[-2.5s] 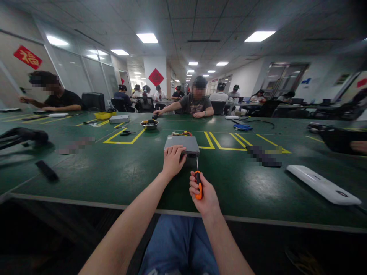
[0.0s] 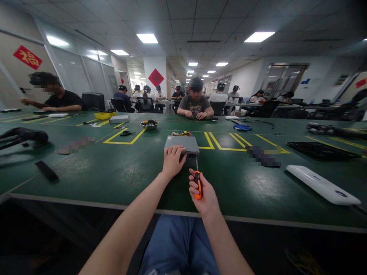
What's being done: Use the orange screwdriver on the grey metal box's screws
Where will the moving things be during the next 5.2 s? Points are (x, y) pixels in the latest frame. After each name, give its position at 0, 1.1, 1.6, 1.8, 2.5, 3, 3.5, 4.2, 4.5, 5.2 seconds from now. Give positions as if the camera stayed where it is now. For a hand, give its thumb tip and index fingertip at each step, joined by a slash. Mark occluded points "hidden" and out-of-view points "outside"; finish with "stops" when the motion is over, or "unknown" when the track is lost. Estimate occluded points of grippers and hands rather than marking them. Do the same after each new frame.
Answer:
orange and black screwdriver: (198, 182) (196, 182) (193, 181) (192, 182) stops
right hand: (199, 173)/(194, 172) (195, 175)/(191, 175) (192, 173)/(188, 174) (189, 172)/(190, 176) (190, 172)/(188, 174) (188, 171)/(187, 175) (189, 172)/(186, 174) (189, 172)/(184, 172) (188, 173)/(188, 175) (190, 173)/(185, 172)

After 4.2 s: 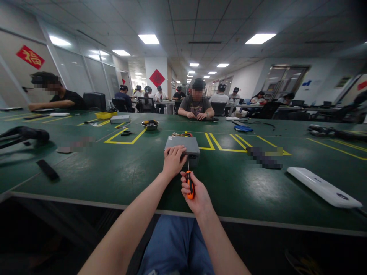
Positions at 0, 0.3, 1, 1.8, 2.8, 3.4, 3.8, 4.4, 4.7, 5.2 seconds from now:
orange and black screwdriver: (189, 181) (190, 182) (190, 181) (190, 181) (190, 182) (190, 182) (190, 182) (190, 181) (190, 182) (200, 182)
right hand: (190, 173)/(185, 173) (189, 173)/(189, 175) (191, 174)/(186, 173) (189, 174)/(188, 175) (190, 174)/(185, 173) (190, 173)/(188, 174) (188, 173)/(188, 175) (189, 172)/(186, 174) (189, 172)/(187, 175) (198, 175)/(194, 175)

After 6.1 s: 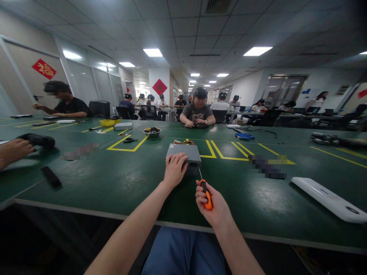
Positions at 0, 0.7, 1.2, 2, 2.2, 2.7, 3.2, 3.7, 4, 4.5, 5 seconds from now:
orange and black screwdriver: (205, 190) (207, 186) (203, 186) (201, 190) (202, 191) (202, 192) (204, 190) (203, 191) (201, 190) (197, 190) (194, 191)
left hand: (187, 164)/(189, 158) (202, 174)/(206, 173) (183, 163)/(188, 155) (186, 165)/(186, 159) stops
right hand: (204, 184)/(200, 181) (211, 196)/(209, 180) (202, 203)/(197, 199) (204, 214)/(196, 202) (203, 213)/(199, 204) (202, 213)/(197, 202) (202, 212)/(201, 195) (200, 215)/(200, 198) (202, 213)/(196, 196) (200, 211)/(192, 197) (193, 213)/(192, 199)

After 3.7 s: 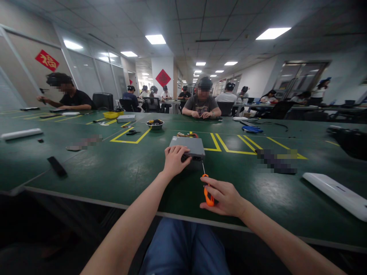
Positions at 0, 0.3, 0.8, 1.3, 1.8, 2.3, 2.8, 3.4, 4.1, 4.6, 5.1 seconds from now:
orange and black screwdriver: (206, 184) (204, 184) (201, 183) (198, 184) stops
right hand: (203, 208)/(204, 191) (205, 207)/(200, 190) (204, 204)/(195, 190) (195, 207)/(195, 192) (195, 203)/(192, 191) stops

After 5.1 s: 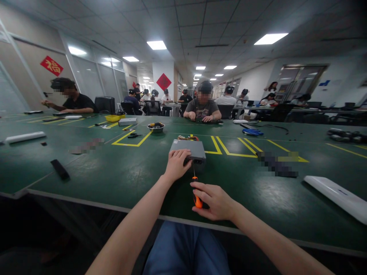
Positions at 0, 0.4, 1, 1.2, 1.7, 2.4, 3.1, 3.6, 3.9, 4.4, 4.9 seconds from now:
orange and black screwdriver: (196, 187) (196, 187) (195, 187) (196, 187) (210, 188) (210, 188) (205, 187) stops
right hand: (195, 210)/(193, 195) (195, 211)/(192, 196) (195, 211)/(190, 194) (196, 209)/(193, 194) (212, 207)/(204, 195) (210, 205)/(205, 194) (204, 209)/(200, 192) (202, 209)/(197, 193) (204, 207)/(203, 194) (204, 208)/(201, 195) (202, 209)/(200, 194)

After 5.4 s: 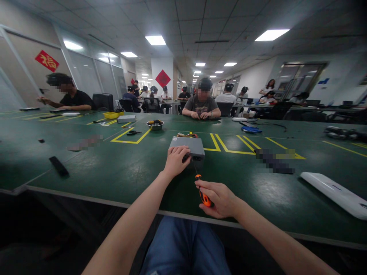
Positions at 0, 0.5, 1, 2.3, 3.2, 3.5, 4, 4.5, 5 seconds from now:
right hand: (202, 206)/(199, 193) (199, 202)/(196, 189) (195, 204)/(192, 191) (195, 204)/(190, 190) (195, 205)/(191, 192) (195, 206)/(189, 191) (194, 205)/(192, 191) (194, 205)/(193, 191) (194, 207)/(189, 190)

